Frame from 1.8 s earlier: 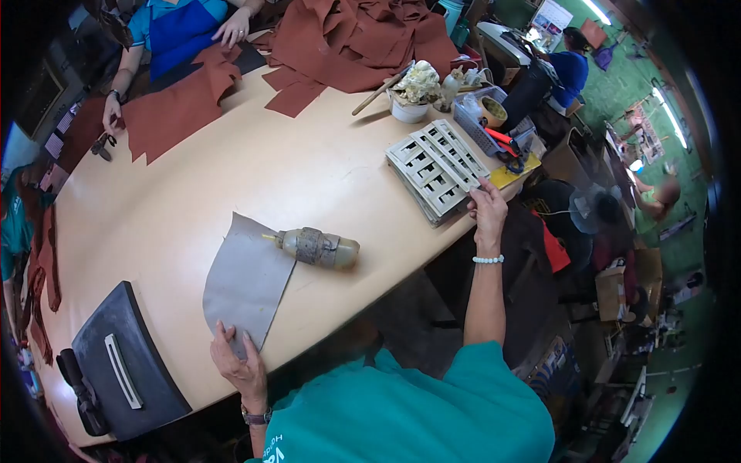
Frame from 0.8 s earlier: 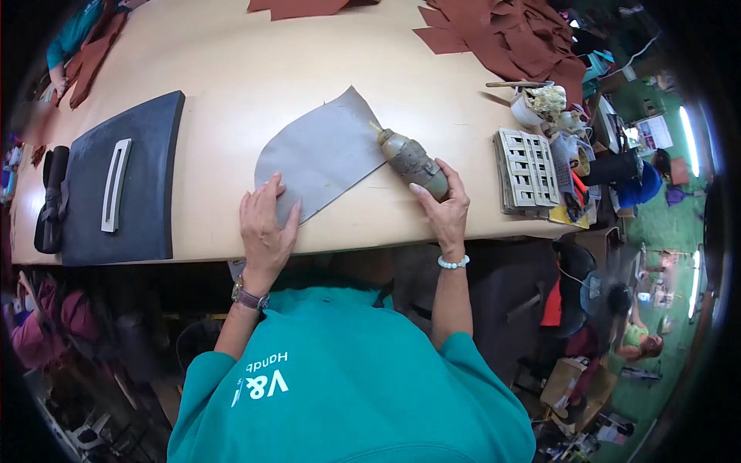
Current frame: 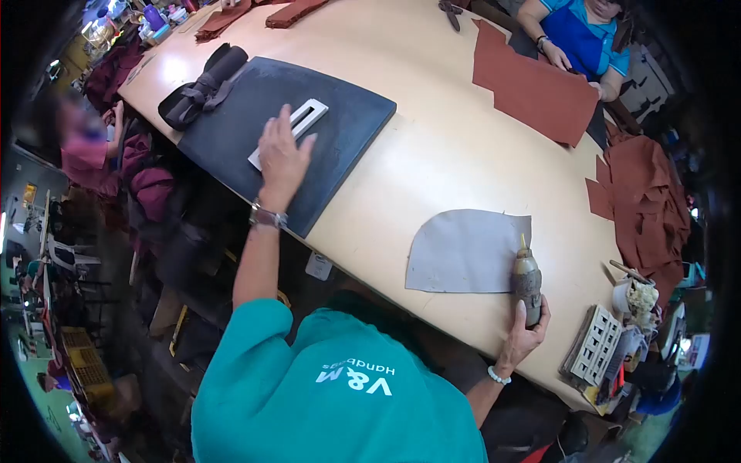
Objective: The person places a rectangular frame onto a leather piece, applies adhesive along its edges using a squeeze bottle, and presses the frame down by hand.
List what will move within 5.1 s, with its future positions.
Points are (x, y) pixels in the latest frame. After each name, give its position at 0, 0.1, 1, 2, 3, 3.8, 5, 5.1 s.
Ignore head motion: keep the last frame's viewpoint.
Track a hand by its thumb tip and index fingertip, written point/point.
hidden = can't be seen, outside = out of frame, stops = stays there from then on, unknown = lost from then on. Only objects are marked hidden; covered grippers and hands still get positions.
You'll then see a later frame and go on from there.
tape-wrapped glue squeeze bottle: (527, 284) (525, 283) (524, 287) (524, 287) (524, 287) (524, 287) (630, 316) (619, 313)
small stack of white rectangular frames: (294, 128) (290, 126) (463, 328) (501, 371) (498, 399) (464, 252) (476, 246) (476, 246)
left hand: (312, 136)/(286, 105) (297, 134)/(275, 107) (447, 337)/(499, 324) (508, 389)/(499, 389) (507, 366)/(535, 333) (433, 251)/(449, 237) (456, 264)/(467, 233) (457, 264)/(467, 235)
right hand: (522, 304)/(542, 295) (527, 307)/(546, 299) (490, 353)/(505, 327) (525, 383)/(557, 363) (508, 426)/(502, 420) (525, 291)/(548, 275) (619, 316)/(638, 320) (607, 311)/(628, 313)

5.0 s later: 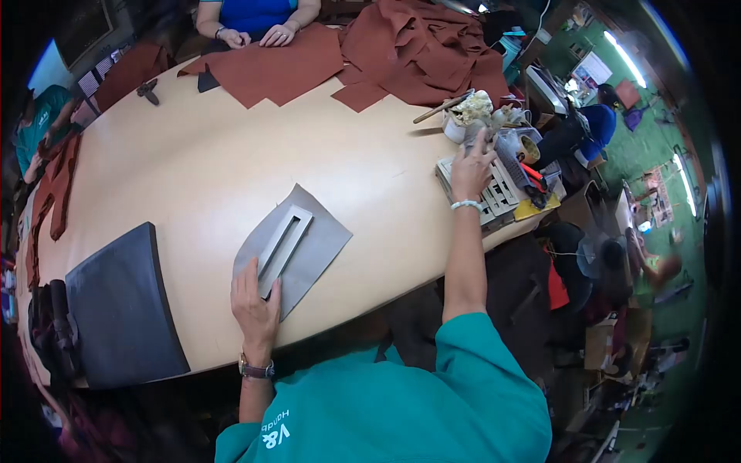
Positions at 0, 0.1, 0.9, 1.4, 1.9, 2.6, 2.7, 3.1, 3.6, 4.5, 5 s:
tape-wrapped glue squeeze bottle: (475, 135) (463, 145) (482, 125) (354, 220) (354, 193) (413, 191) (431, 201) (443, 219) (438, 225) (434, 220) (445, 216)
white cup with dried glue lump and brush: (467, 115) (467, 115) (467, 115) (467, 115) (467, 115) (467, 115) (467, 115) (467, 115) (470, 116) (437, 118) (386, 110)
left hand: (274, 282)/(253, 258) (274, 282)/(254, 259) (275, 281)/(258, 260) (274, 287)/(240, 260) (267, 298)/(236, 275) (274, 268)/(241, 236) (311, 224)/(291, 180) (470, 134)/(458, 77) (468, 133)/(468, 84) (433, 135)/(442, 80) (386, 128)/(376, 69)
right hand: (464, 149)/(485, 130) (450, 157)/(470, 136) (468, 131)/(496, 123) (383, 216)/(376, 198) (370, 189)/(377, 183) (438, 199)/(406, 193) (450, 214)/(417, 207) (459, 226)/(433, 214) (459, 227)/(432, 213) (455, 226)/(427, 214) (463, 225)/(433, 212)

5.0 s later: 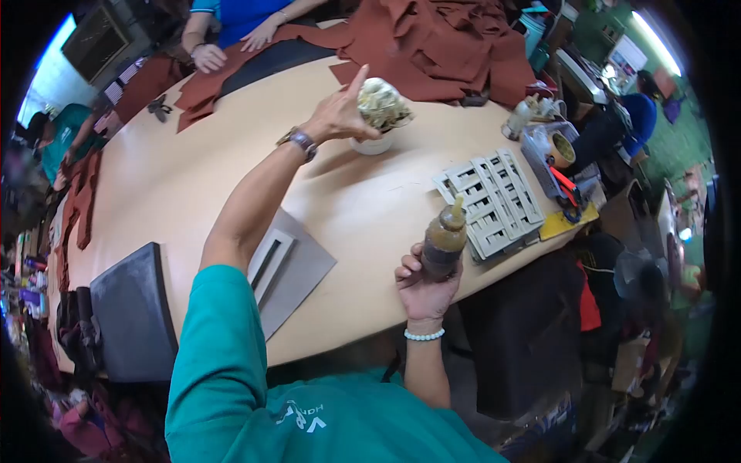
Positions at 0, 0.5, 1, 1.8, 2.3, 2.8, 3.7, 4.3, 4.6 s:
tape-wrapped glue squeeze bottle: (445, 241) (311, 277) (161, 252) (193, 270) (193, 269) (175, 270) (190, 286) (185, 273) (216, 249)
white cup with dried glue lump and brush: (379, 113) (172, 215) (160, 232) stops
left hand: (376, 136)/(361, 67) (181, 230)/(142, 192) (144, 224)/(145, 210) (145, 224)/(148, 210) (146, 223)/(150, 210) (145, 223)/(148, 210) (170, 257)/(135, 232) (177, 249)/(144, 229) (177, 249)/(145, 229)
right hand: (464, 254)/(426, 239) (326, 306)/(308, 257) (175, 274)/(157, 227) (200, 259)/(189, 269) (185, 279)/(206, 239) (180, 300)/(174, 258) (193, 289)/(199, 280) (183, 266)/(192, 268) (217, 246)/(226, 246)

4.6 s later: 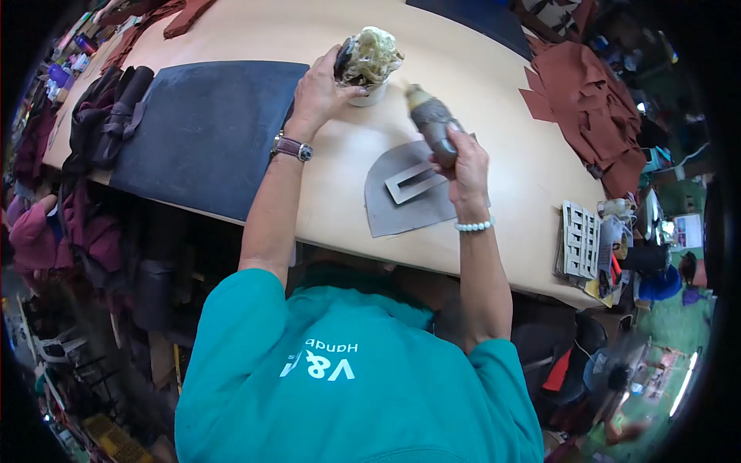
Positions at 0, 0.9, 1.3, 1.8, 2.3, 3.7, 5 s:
tape-wrapped glue squeeze bottle: (435, 125) (506, 207) (519, 184) (512, 174) (509, 172) stops
left hand: (363, 91)/(339, 48) (510, 215)/(494, 182) (400, 215)/(391, 158) (394, 209)/(383, 159) unknown
right hand: (450, 125)/(441, 129) (520, 235)/(534, 210) (535, 197)/(542, 186) (527, 177)/(533, 175) (524, 174)/(530, 171) (519, 172)/(543, 161) (515, 176)/(535, 165)

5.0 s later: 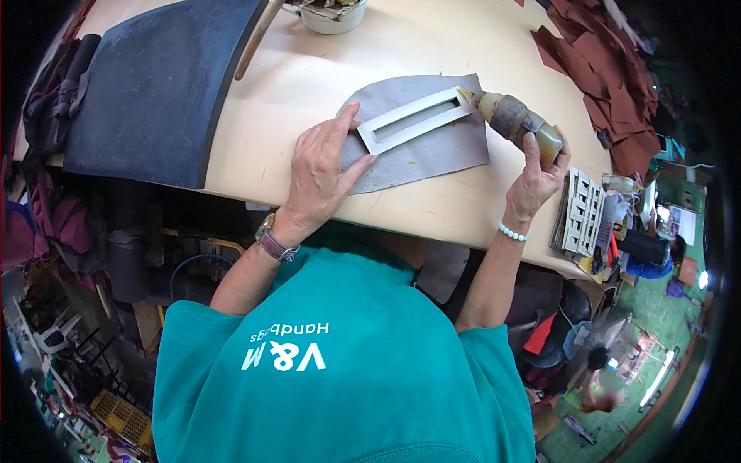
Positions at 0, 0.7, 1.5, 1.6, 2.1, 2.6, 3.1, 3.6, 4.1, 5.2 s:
tape-wrapped glue squeeze bottle: (518, 123) (492, 133) (509, 160) (520, 162) (513, 158) (443, 186) (520, 136) (527, 142) stops
small stack of white rectangular frames: (415, 119) (414, 120) (421, 119) (423, 119) (425, 119) (427, 123) (424, 121) (422, 118) (415, 121) (411, 136)
white rectangular slotted frame: hidden hidden hidden hidden hidden hidden (424, 121) (418, 119) (411, 117) (396, 122)
right hand: (527, 135)/(552, 127) (497, 150)/(532, 132) (523, 178)/(537, 167) (531, 178)/(548, 171) (522, 170)/(542, 164) (453, 200)/(484, 182) (519, 158)/(530, 164) (480, 104)/(482, 102) (470, 103)/(472, 104) (458, 96)/(457, 79)

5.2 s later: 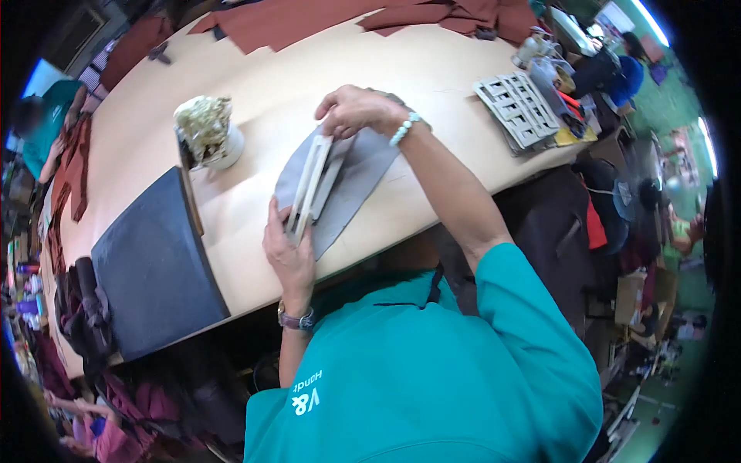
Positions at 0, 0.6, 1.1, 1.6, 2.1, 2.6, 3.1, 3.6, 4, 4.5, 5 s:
tape-wrapped glue squeeze bottle: (397, 104) (397, 104) (397, 104) (397, 104) (397, 104) (397, 104) (397, 104) (403, 103) (390, 119) (381, 117) (379, 117)
small stack of white rectangular frames: (325, 185) (325, 170) (326, 170) (327, 169) (326, 169) (326, 169) (326, 169) (320, 172) (317, 173) (316, 174) hidden
white rectangular slotted frame: (309, 185) (387, 109) (506, 112) (514, 110) hidden hidden hidden hidden hidden hidden hidden
right hand: (324, 135)/(321, 121) (448, 112)/(442, 93) (533, 141)/(535, 135) (537, 138)/(548, 132) (473, 102)/(475, 67) (490, 118)/(495, 70) (484, 122)/(505, 76) (412, 117)/(430, 94) (412, 118)/(424, 96) (400, 121)/(415, 93) (398, 125)/(410, 89)

